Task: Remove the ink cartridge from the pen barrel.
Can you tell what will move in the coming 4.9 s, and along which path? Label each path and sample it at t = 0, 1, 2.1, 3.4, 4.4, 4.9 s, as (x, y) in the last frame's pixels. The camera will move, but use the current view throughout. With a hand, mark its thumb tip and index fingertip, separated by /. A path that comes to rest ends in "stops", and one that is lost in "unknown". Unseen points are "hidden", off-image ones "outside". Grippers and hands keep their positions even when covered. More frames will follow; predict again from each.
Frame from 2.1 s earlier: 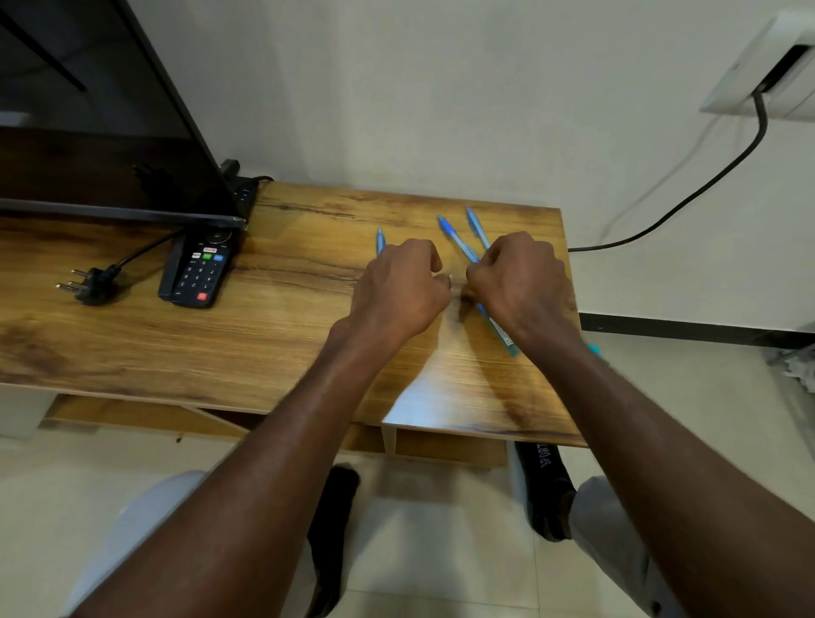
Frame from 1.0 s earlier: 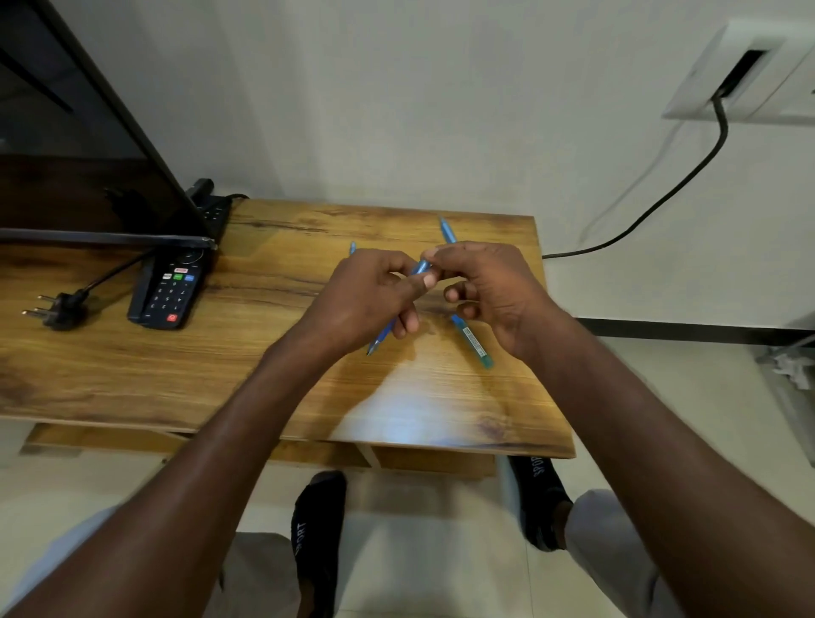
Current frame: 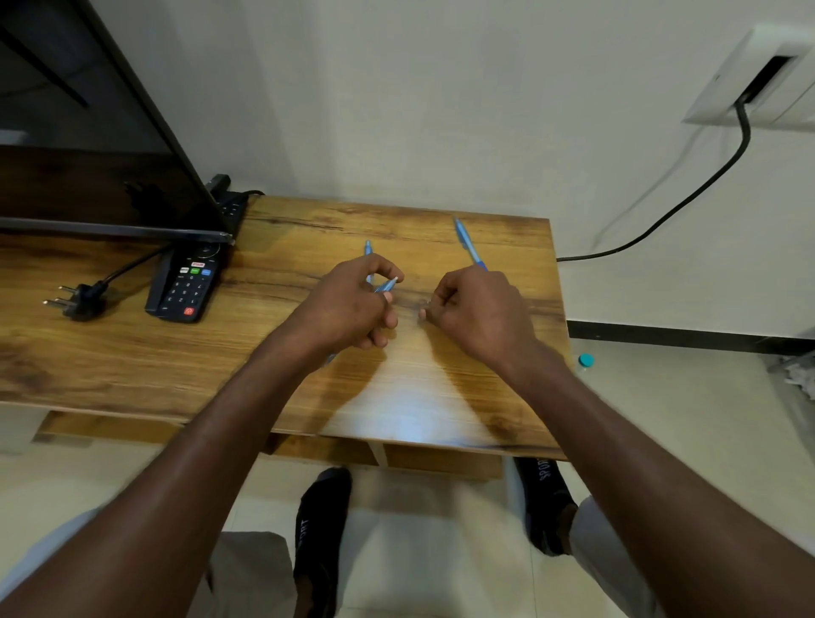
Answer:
blue mechanical pencil: (360, 319) (368, 316) (377, 309) (381, 363) (390, 364) (383, 365)
teal pencil lead case: (488, 344) (488, 344) (488, 344) hidden (477, 326) (466, 278)
small blue lead case cap: hidden hidden hidden hidden (465, 320) (436, 269)
small translucent pencil end cap: (423, 312) (419, 318) hidden hidden hidden (378, 321)
left hand: (384, 294)/(401, 278) (392, 287)/(406, 280) (400, 291)/(409, 284) (413, 332)/(404, 319) (416, 335)/(395, 316) (385, 253)/(385, 258)
right hand: (422, 308)/(435, 310) (436, 309)/(418, 302) (426, 273)/(424, 272) (428, 305)/(416, 304) (475, 319)/(479, 319) (453, 273)/(449, 273)

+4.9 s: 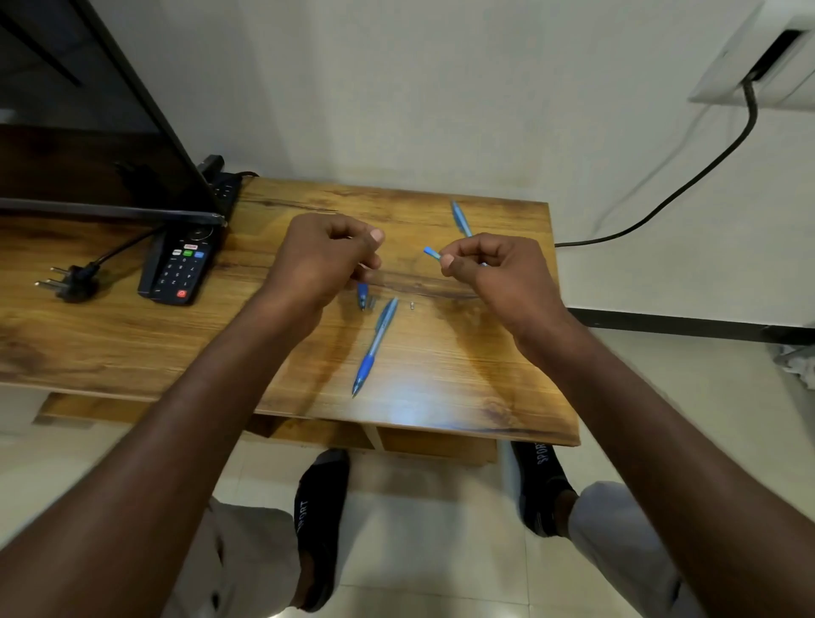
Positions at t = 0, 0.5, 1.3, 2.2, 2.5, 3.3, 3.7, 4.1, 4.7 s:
teal pencil lead case: (460, 261) (440, 254) (443, 260) (441, 256) (449, 252) (462, 248) (469, 241) stops
small blue lead case cap: (430, 252) (428, 251) (432, 259) (413, 260) (403, 281) (407, 282) (413, 283) stops
left hand: (378, 235)/(379, 241) (421, 244)/(418, 245) (421, 250)/(421, 253) (409, 253)/(425, 245) (410, 261)/(431, 262) (425, 255)/(431, 258) (418, 255)/(436, 263) (420, 261)/(438, 266) (429, 261)/(441, 266)
right hand: (447, 256)/(443, 256) (445, 250)/(436, 256) (446, 254)/(439, 261) (447, 265)/(443, 251) (452, 262)/(451, 244) (446, 251)/(449, 243) (459, 240)/(459, 238) (458, 240)/(459, 237) (462, 235)/(462, 234)

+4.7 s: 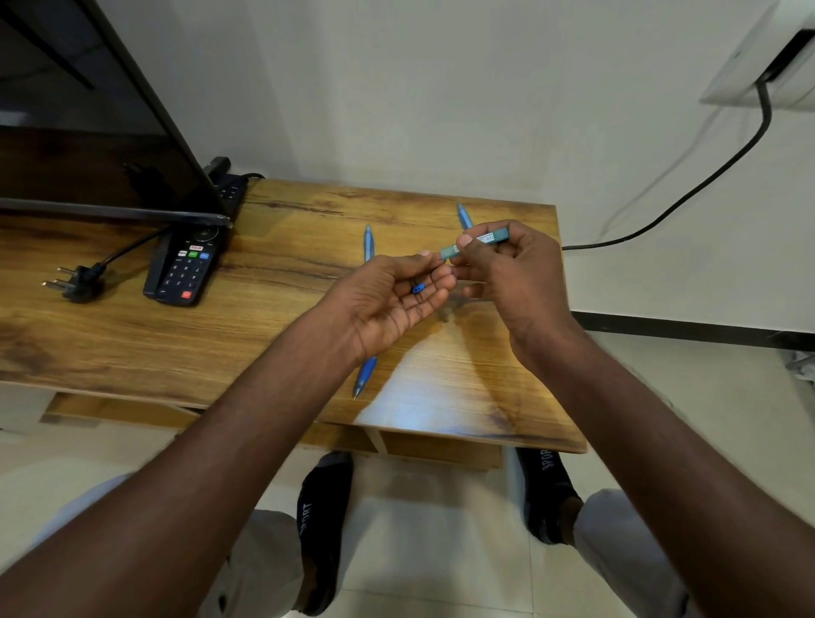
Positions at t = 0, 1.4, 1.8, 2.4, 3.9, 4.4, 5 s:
teal pencil lead case: (475, 243) (477, 246) (458, 256) (474, 265) (486, 268) (474, 275) (471, 274)
small blue lead case cap: (418, 288) (413, 283) (403, 280) hidden hidden hidden hidden
left hand: (434, 263)/(446, 268) (428, 251)/(433, 261) (419, 248)/(423, 259) (400, 238)/(400, 251) (393, 278)/(384, 294) (376, 311)/(368, 321) (372, 315)/(362, 323)
right hand: (467, 237)/(468, 236) (466, 241)/(464, 241) (461, 251)/(457, 250) (471, 261)/(465, 254) (477, 262)/(465, 257) (465, 267)/(455, 263) (463, 267)/(453, 262)

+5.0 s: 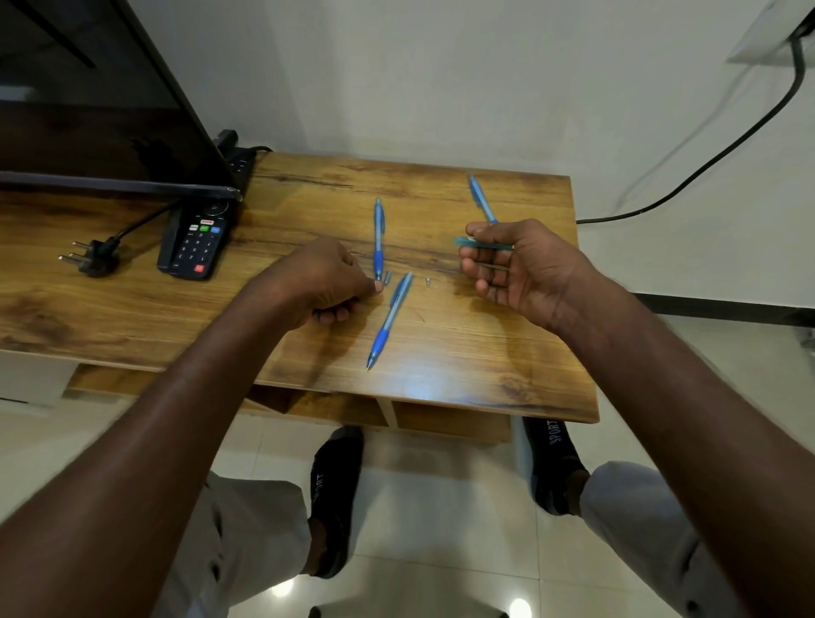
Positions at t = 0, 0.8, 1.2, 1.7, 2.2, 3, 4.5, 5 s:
teal pencil lead case: (484, 245) (487, 245) (483, 239) (477, 236) (470, 223) (463, 231) (488, 280) hidden
small blue lead case cap: hidden hidden hidden (410, 231) (420, 222) (430, 229) (481, 274) hidden
thin pencil lead: (419, 315) (419, 315) (419, 315) (419, 315) (419, 315) (419, 315) (419, 315) (414, 278)
left hand: (383, 287)/(374, 295) (389, 271)/(379, 289) (383, 249)/(397, 235) (408, 242)/(428, 220) (415, 229)/(426, 218) (422, 231)/(423, 227) (417, 266)/(402, 263) (403, 295)/(396, 266)
right hand: (476, 238)/(465, 233) (478, 237)/(468, 233) (480, 233)/(465, 226) (472, 232)/(463, 223) (469, 220)/(466, 218) (458, 234)/(459, 224) (481, 278)/(486, 262) (443, 281)/(428, 272)

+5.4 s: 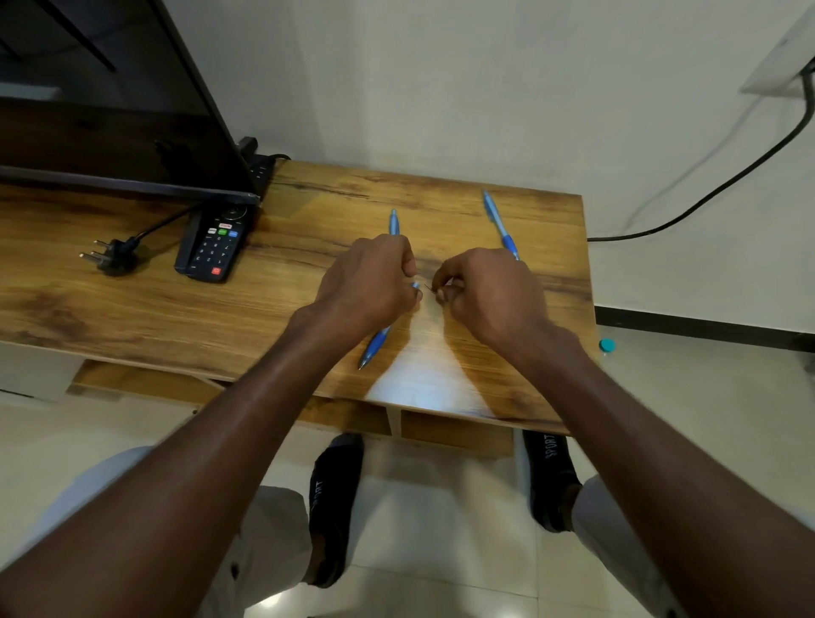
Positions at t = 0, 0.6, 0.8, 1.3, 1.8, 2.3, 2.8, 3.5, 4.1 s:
left hand: (421, 291)/(412, 271) (411, 272)/(409, 268) (405, 267)/(406, 266) (414, 264)/(408, 265) (416, 262)/(411, 260) (421, 258)/(414, 258) (425, 261)/(416, 260) stops
right hand: (445, 285)/(436, 281) (446, 287)/(424, 269) (448, 307)/(418, 269) (441, 313)/(419, 267) (446, 313)/(421, 284) (436, 329)/(431, 273) (436, 331)/(435, 281) (444, 334)/(436, 280) (444, 334)/(439, 280)

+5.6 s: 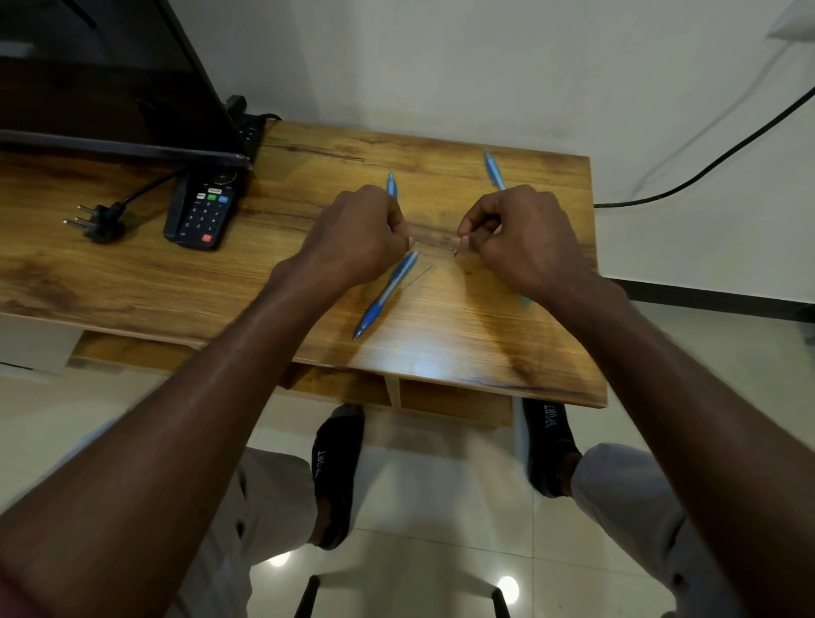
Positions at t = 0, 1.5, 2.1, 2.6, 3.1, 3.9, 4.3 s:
thin pencil lead: (418, 276) (416, 291) (417, 324) (417, 352) (421, 355) hidden hidden
left hand: (409, 233)/(403, 235) (415, 254)/(406, 236) (416, 239)/(405, 237) (423, 236)/(410, 235) (424, 242)/(410, 241) stops
right hand: (472, 232)/(460, 232) (426, 305)/(426, 286) (423, 372)/(430, 329) (429, 368)/(428, 353) (450, 383)/(441, 372) (455, 388)/(450, 382) (454, 388)/(448, 385)

